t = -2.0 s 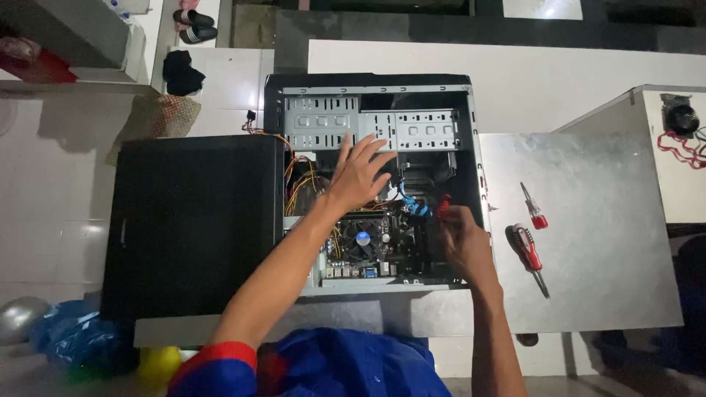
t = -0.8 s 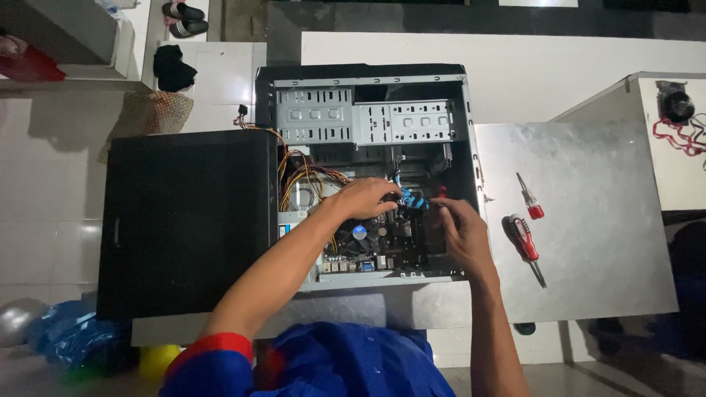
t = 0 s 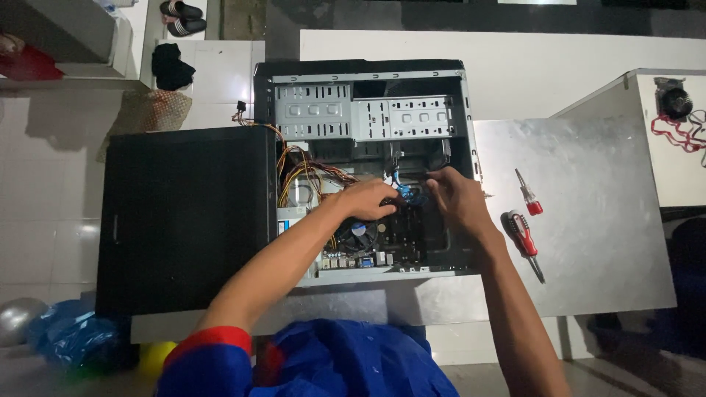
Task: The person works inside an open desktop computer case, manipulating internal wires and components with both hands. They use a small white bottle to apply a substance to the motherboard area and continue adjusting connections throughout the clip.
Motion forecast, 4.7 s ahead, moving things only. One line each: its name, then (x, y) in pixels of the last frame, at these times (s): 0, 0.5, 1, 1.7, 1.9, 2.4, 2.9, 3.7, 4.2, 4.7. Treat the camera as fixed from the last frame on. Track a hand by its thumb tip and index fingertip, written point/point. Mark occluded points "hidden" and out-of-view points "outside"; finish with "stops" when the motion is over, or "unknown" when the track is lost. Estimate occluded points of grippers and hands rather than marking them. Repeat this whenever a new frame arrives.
left hand: (396, 210)/(397, 203) (395, 214)/(391, 207) (394, 213)/(400, 212) (410, 204)/(413, 201) (409, 206)/(411, 200) (405, 203)/(409, 202) (406, 203)/(414, 192) (399, 209)/(413, 196) (402, 207)/(410, 194) (400, 209)/(402, 198)
right hand: (431, 182)/(431, 178) (424, 188)/(431, 182) (429, 184)/(436, 178) (417, 200)/(418, 197) (418, 201)/(422, 201) (417, 209)/(415, 202) (425, 208)/(425, 205) (432, 199)/(437, 210) (432, 198)/(436, 207) (429, 200)/(430, 200)

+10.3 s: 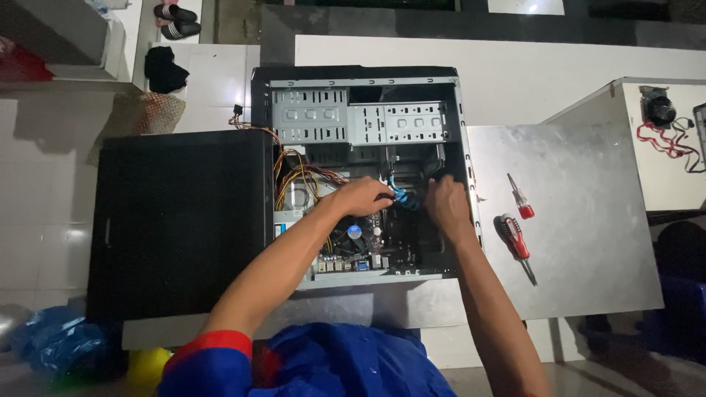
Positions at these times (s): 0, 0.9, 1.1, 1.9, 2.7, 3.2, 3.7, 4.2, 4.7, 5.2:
yellow, red and black power cable with connectors: (245, 126) (245, 126) (245, 126) (245, 126) (198, 129) (232, 95) (329, 117) (358, 146) (367, 156) (368, 160)
left hand: (391, 204)/(393, 201) (347, 146)/(350, 148) (346, 147)/(351, 152) (219, 97)/(220, 92) (188, 99)/(172, 88) (230, 93)/(234, 82) (323, 127)/(326, 121) (343, 146)/(351, 144) (351, 150)/(361, 150) (355, 155)/(362, 156)
right hand: (432, 184)/(438, 188) (428, 184)/(430, 180) (431, 183)/(435, 180) (430, 181)/(437, 175) (425, 183)/(426, 183) (425, 179)/(428, 177) (424, 174)/(447, 149) (443, 155)/(439, 144) (428, 159)/(426, 143) (420, 161)/(419, 154)

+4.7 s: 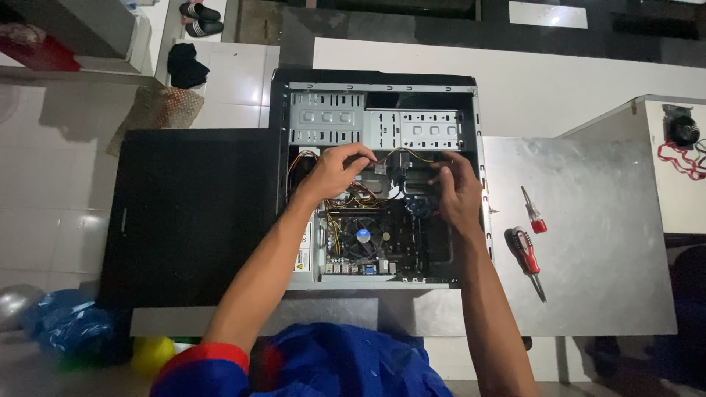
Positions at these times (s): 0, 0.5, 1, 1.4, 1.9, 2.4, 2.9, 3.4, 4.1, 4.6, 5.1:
yellow, red and black power cable with connectors: (382, 161) (382, 165) (367, 169) (379, 180) (382, 188) (386, 190) (388, 191) (391, 190) (393, 189) (391, 194) (390, 194)
left hand: (366, 154)/(376, 155) (369, 159)/(377, 160) (351, 162)/(354, 170) (382, 185)/(386, 171) (393, 203)/(392, 199) (398, 198)/(399, 199) (397, 195)/(389, 194) (402, 198)/(396, 192) (388, 184)/(388, 172) (384, 198)/(381, 197) (378, 201)/(376, 197)
right hand: (443, 168)/(442, 151) (434, 168)/(433, 161) (409, 191)/(407, 183) (401, 203)/(403, 192) (408, 193)/(408, 182) (417, 199)/(412, 193) (411, 192)/(404, 182) (408, 186)/(409, 182) (418, 188)/(424, 178) (436, 173)/(446, 165) (433, 184)/(439, 173)

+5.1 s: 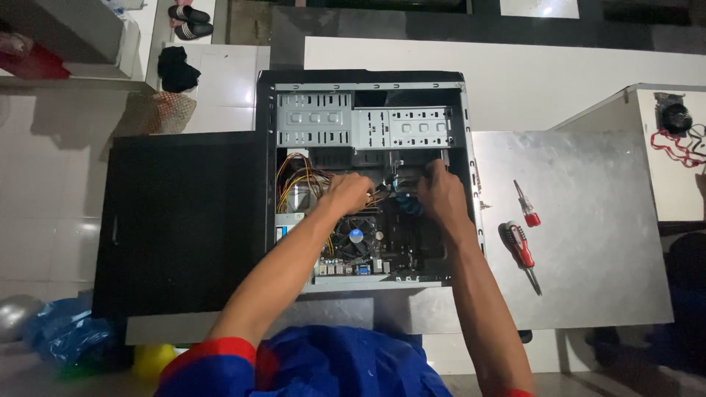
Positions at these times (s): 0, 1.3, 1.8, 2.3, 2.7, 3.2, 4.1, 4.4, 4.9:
left hand: (370, 201)/(368, 196) (414, 185)/(411, 168) (419, 185)/(418, 170) (417, 184)/(420, 175) (428, 188)/(425, 178) (432, 192)/(431, 186) (432, 183)/(430, 190) (432, 188)/(426, 186) (431, 189)/(427, 189)
right hand: (423, 182)/(428, 170) (424, 183)/(428, 168) (425, 184)/(428, 170) (431, 176)/(429, 173) (442, 207)/(448, 202) (436, 194)/(441, 191) (438, 191)/(441, 195) (436, 189)/(444, 191) (432, 189)/(447, 195)

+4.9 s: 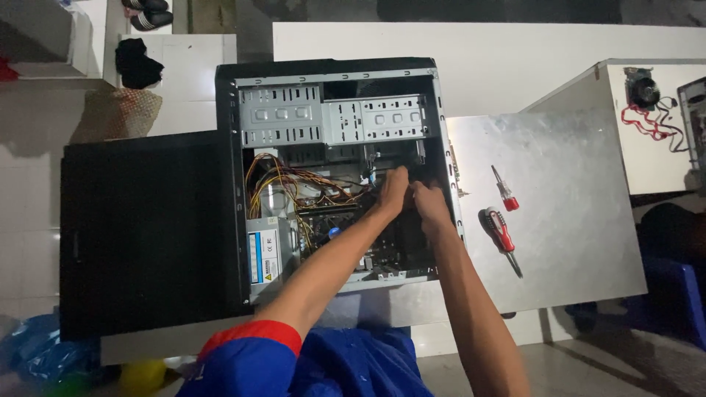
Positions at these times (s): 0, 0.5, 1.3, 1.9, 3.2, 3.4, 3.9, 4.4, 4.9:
left hand: (411, 178)/(407, 178) (409, 182)/(407, 178) (312, 165)/(314, 162) (319, 193)/(321, 190) (343, 181)/(332, 191) (342, 179)/(337, 185) (345, 174)/(334, 187) (340, 167)/(335, 182) (347, 177)/(348, 178)
right hand: (410, 181)/(426, 185) (411, 179)/(424, 184) (410, 180)/(430, 174) (404, 185)/(429, 175) (395, 182)/(395, 190) (394, 181)/(392, 182) (395, 184)/(393, 185) (397, 181)/(402, 178) (413, 178)/(424, 171)

